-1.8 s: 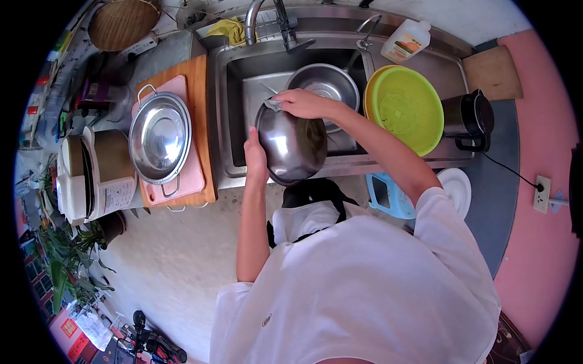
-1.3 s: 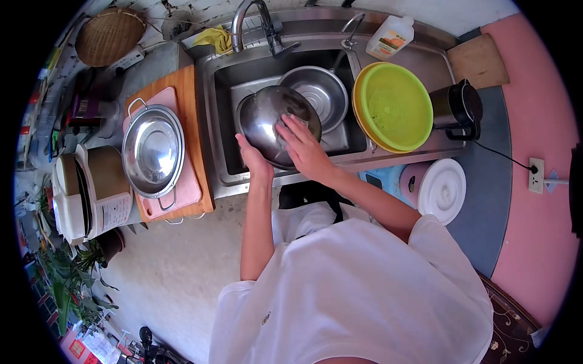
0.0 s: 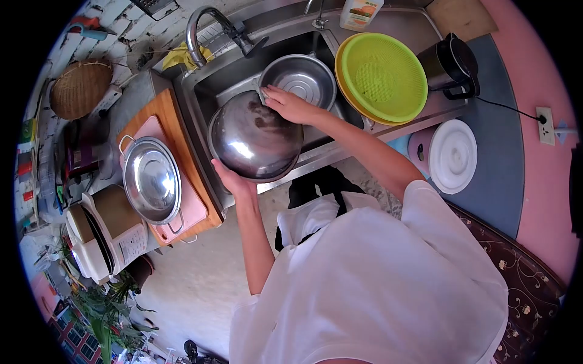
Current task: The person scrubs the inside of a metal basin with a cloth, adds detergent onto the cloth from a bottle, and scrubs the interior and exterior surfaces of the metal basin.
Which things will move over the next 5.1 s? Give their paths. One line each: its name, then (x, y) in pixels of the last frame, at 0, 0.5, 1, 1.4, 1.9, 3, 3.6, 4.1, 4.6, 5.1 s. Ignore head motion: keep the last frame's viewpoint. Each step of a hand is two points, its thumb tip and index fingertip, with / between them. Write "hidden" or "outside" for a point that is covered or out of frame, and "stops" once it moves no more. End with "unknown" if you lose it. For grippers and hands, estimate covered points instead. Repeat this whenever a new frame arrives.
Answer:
small steel bowl: (256, 136) (243, 133) (234, 117) (235, 109) (240, 119) hidden hidden hidden hidden hidden
large steel basin: (298, 87) (298, 87) (298, 87) (297, 89) (290, 87) (280, 113) (268, 117) (258, 123) (247, 154) (248, 140)
grey dishcloth: (266, 97) (279, 109) (309, 131) (300, 133) (318, 126) (327, 154) (284, 134) (248, 156) (225, 151) (233, 108)
left hand: (212, 159)/(225, 143) (243, 133)/(238, 130) (247, 120)/(243, 120) (250, 117)/(244, 119) (263, 120)/(257, 122) (257, 152)/(262, 149) (263, 168)/(256, 161) (253, 177)/(241, 166) (233, 203)/(230, 193) (235, 200)/(229, 184)
right hand: (265, 104)/(257, 93) (282, 104)/(279, 97) (307, 124)/(308, 122) (299, 116)/(299, 124) (313, 112)/(315, 117) (321, 136)/(322, 154) (295, 141)/(286, 130) (254, 162)/(250, 151) (223, 150)/(219, 141) (247, 118)/(235, 109)

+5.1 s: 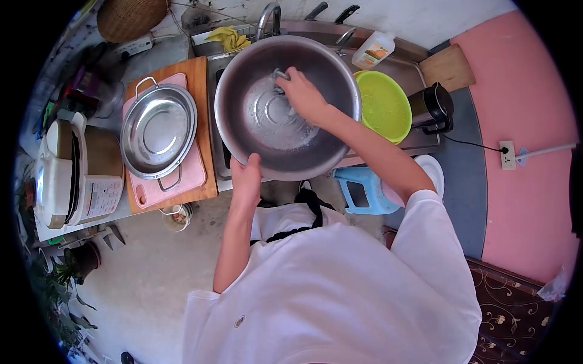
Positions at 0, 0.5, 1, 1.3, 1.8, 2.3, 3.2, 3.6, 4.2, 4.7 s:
large steel basin: (288, 108) (299, 93) (315, 93) (320, 97) (303, 99) (278, 125) (294, 109) (318, 96) (321, 98) (323, 102)
grey dishcloth: (281, 82) (309, 103) (313, 144) (330, 127) (325, 159) (294, 147) (312, 160) (282, 122) (273, 130) (279, 92)
left hand: (259, 156)/(252, 145) (283, 145)/(264, 130) (310, 149)/(296, 143) (312, 152)/(305, 146) (299, 159)/(276, 152) (292, 183)/(257, 192) (302, 170)/(274, 164) (308, 150)/(292, 140) (293, 146)/(286, 134) (285, 146)/(280, 134)
right hand: (289, 94)/(282, 83) (314, 115)/(307, 110) (326, 153)/(311, 142) (334, 143)/(324, 133) (337, 162)/(327, 160) (299, 152)/(287, 147) (319, 159)/(303, 157) (291, 128)/(280, 119) (277, 131)/(272, 123) (286, 97)/(278, 90)

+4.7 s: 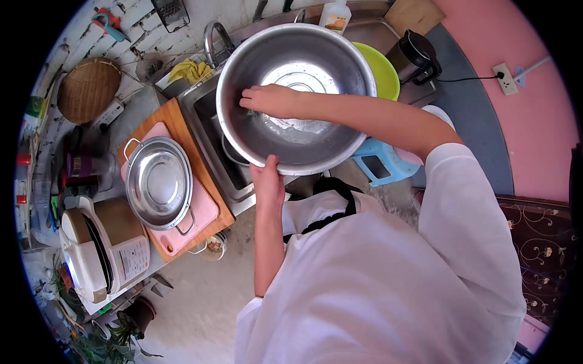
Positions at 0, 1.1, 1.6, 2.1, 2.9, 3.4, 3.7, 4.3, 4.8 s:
large steel basin: (296, 98) (296, 133) (285, 143) (281, 142) (314, 109) (329, 98) (312, 93) (296, 115) (286, 113)
grey dishcloth: (250, 106) (259, 97) (268, 106) (285, 106) (322, 147) (317, 142) (322, 105) (295, 150) (258, 146)
left hand: (276, 155)/(267, 146) (236, 137)/(237, 139) (236, 127)/(235, 122) (231, 117)/(230, 111) (266, 86)/(255, 91) (282, 97)/(270, 94) (282, 132)/(277, 129) (296, 167)/(289, 166) (282, 170)/(275, 168)
right hand: (258, 108)/(249, 105) (275, 110)/(271, 111) (289, 108)/(279, 109) (304, 111)/(294, 110) (333, 148)/(320, 152) (331, 147)/(319, 144) (336, 108)/(327, 104) (298, 140)/(289, 140) (263, 147)/(253, 142)

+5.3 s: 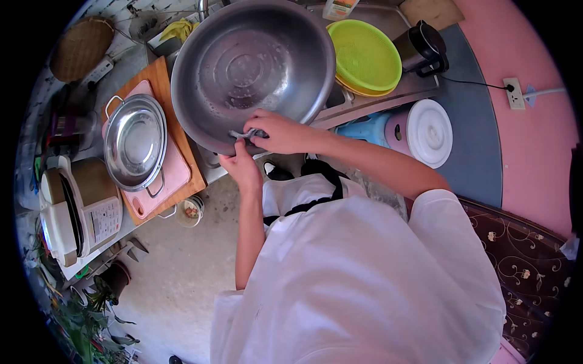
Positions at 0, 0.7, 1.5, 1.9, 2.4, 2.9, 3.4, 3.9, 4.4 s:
large steel basin: (252, 76) (251, 70) (268, 71) (273, 69) (253, 83) (263, 80) (276, 94) (265, 95) (284, 73)
grey dishcloth: (249, 135) (269, 107) (236, 116) (270, 64) (267, 117) (265, 105) (255, 107) (339, 52) (316, 40)
left hand: (241, 137)/(234, 133) (232, 132)/(226, 126) (247, 123)/(244, 119) (256, 121)/(253, 119) (242, 133)/(236, 127) (248, 130)/(241, 120) (256, 141)/(251, 136) (240, 160)/(233, 155) (249, 117)/(242, 117)
right hand: (259, 139)/(253, 131) (291, 112)/(276, 98) (240, 125)/(233, 116) (282, 77)/(268, 70) (274, 112)/(264, 104) (267, 121)/(262, 105) (263, 108)/(254, 95) (331, 61)/(322, 57) (303, 42)/(304, 46)

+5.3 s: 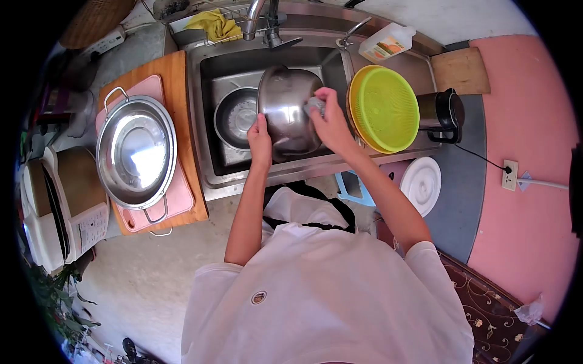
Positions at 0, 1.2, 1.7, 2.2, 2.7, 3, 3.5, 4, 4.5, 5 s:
large steel basin: (291, 112) (272, 119) (274, 113) (285, 128) (279, 123) (283, 123) (284, 116) (286, 119) (277, 105) (278, 118)
grey dishcloth: (315, 106) (249, 104) (255, 118) (268, 85) (265, 85) (269, 116) (275, 133) (300, 87) (288, 112) (282, 62)
left hand: (259, 114)/(274, 118) (241, 120)/(257, 131) (242, 116)/(261, 126) (253, 127)/(259, 151) (247, 122)/(251, 148) (251, 123)/(254, 149) (252, 121)/(257, 147) (252, 123)/(257, 150) (239, 116)/(250, 139) (237, 131)/(242, 156)
right hand: (312, 104)/(316, 98) (257, 113)/(250, 106) (261, 120)/(256, 113) (271, 94)/(267, 87) (267, 91)/(264, 83) (272, 120)/(269, 109) (278, 139)/(275, 127) (298, 101)/(303, 86) (284, 125)/(288, 112) (284, 71)/(282, 54)

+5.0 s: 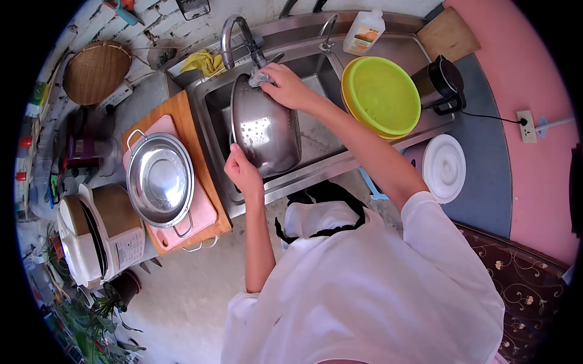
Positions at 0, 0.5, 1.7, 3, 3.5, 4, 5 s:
large steel basin: (265, 126) (272, 126) (298, 117) (298, 128) (286, 132) (279, 139) (292, 132)
grey dishcloth: (260, 78) (269, 150) (305, 135) (274, 122) (263, 124) (265, 152) (309, 167)
left hand: (233, 144)/(243, 164) (234, 136)/(253, 129) (251, 142)/(267, 116) (257, 155)/(267, 130) (241, 158)/(251, 131) (242, 162)/(255, 136) (254, 169)/(263, 141)
right hand: (263, 85)/(258, 72) (276, 166)/(268, 159) (306, 141)/(307, 125) (284, 121)/(279, 115) (269, 126)/(264, 120) (273, 154)/(265, 151) (322, 169)/(310, 166)

